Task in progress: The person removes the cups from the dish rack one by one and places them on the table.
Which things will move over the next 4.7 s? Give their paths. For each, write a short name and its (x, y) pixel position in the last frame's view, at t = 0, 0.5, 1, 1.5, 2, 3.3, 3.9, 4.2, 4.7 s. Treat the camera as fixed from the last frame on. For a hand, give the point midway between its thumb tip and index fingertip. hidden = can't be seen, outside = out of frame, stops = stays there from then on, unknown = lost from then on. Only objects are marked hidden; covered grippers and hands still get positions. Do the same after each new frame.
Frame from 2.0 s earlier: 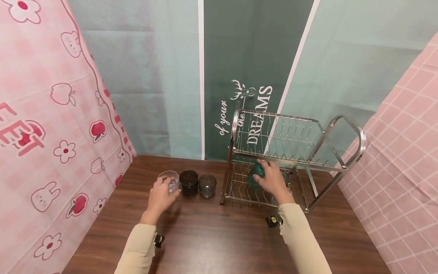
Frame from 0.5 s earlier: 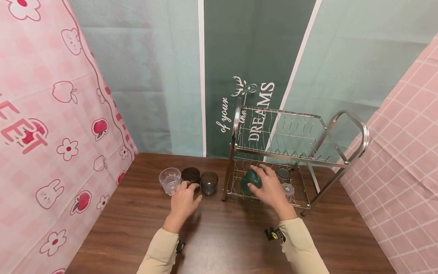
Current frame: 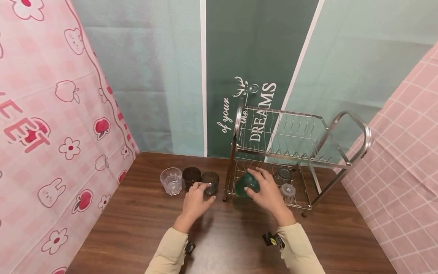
teal cup: (246, 185) (243, 187) (243, 189) (240, 191) (236, 193) (211, 195) stops
left hand: (216, 193) (226, 196) (229, 194) (231, 195) (228, 195) (213, 193) stops
right hand: (251, 180) (250, 182) (252, 182) (252, 183) (252, 185) (271, 193) (277, 194) (278, 191) (283, 190)

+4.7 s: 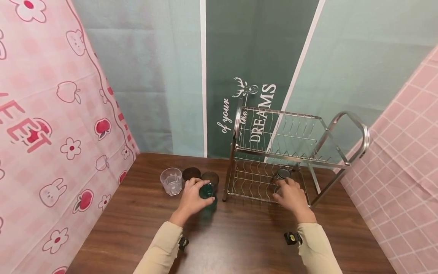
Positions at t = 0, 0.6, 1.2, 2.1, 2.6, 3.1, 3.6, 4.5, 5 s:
small clear cup: (282, 193) (282, 193) (282, 193) (282, 193) (283, 189) (277, 191) (268, 193) (250, 198) (243, 199)
left hand: (215, 192) (216, 192) (218, 193) (221, 192) (220, 192) (226, 196) (230, 197) (240, 199) (241, 200)
right hand: (282, 190) (284, 191) (286, 192) (288, 190) (288, 183) (282, 189) (273, 192) (259, 198) (254, 199)

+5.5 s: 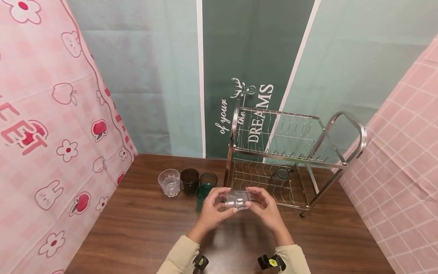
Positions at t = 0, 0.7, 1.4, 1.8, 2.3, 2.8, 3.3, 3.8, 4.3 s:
small clear cup: (237, 200) (220, 198) (206, 198) (197, 198) (187, 196) (184, 195) (186, 196) stops
left hand: (238, 202) (223, 197) (211, 198) (203, 196) (194, 195) (190, 194) (192, 195) stops
right hand: (252, 199) (255, 202) (266, 200) (273, 196) (277, 192) (279, 188) (281, 182) (281, 180) (283, 177)

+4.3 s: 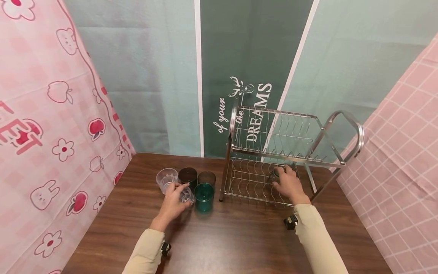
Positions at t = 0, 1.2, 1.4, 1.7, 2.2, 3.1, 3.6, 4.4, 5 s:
smoky gray cup: (276, 177) (276, 176) (275, 176) (275, 176) (273, 177) (270, 188) (266, 190) (251, 193) (240, 196)
left hand: (193, 196) (195, 197) (195, 198) (195, 196) (194, 195) (203, 199) (210, 200) (222, 202) (227, 202)
right hand: (281, 176) (281, 174) (280, 174) (281, 172) (279, 175) (277, 185) (274, 189) (260, 194) (251, 195)

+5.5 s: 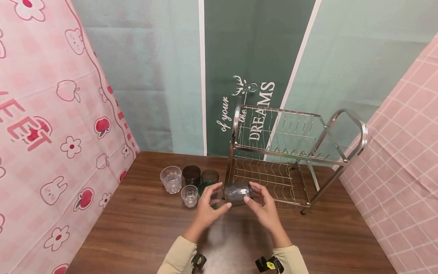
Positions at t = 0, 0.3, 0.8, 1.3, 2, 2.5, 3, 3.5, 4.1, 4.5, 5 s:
smoky gray cup: (237, 193) (234, 194) (230, 194) (220, 190) (199, 188) (189, 187) (183, 188) (176, 189) (173, 189) (169, 191) (169, 193)
left hand: (231, 195) (229, 194) (228, 195) (218, 188) (203, 184) (200, 185) (192, 186) (184, 189) (180, 190) (175, 190) (176, 192)
right hand: (252, 193) (250, 193) (249, 194) (241, 191) (227, 192) (225, 193) (219, 196) (216, 194) (212, 193) (205, 193) (201, 193)

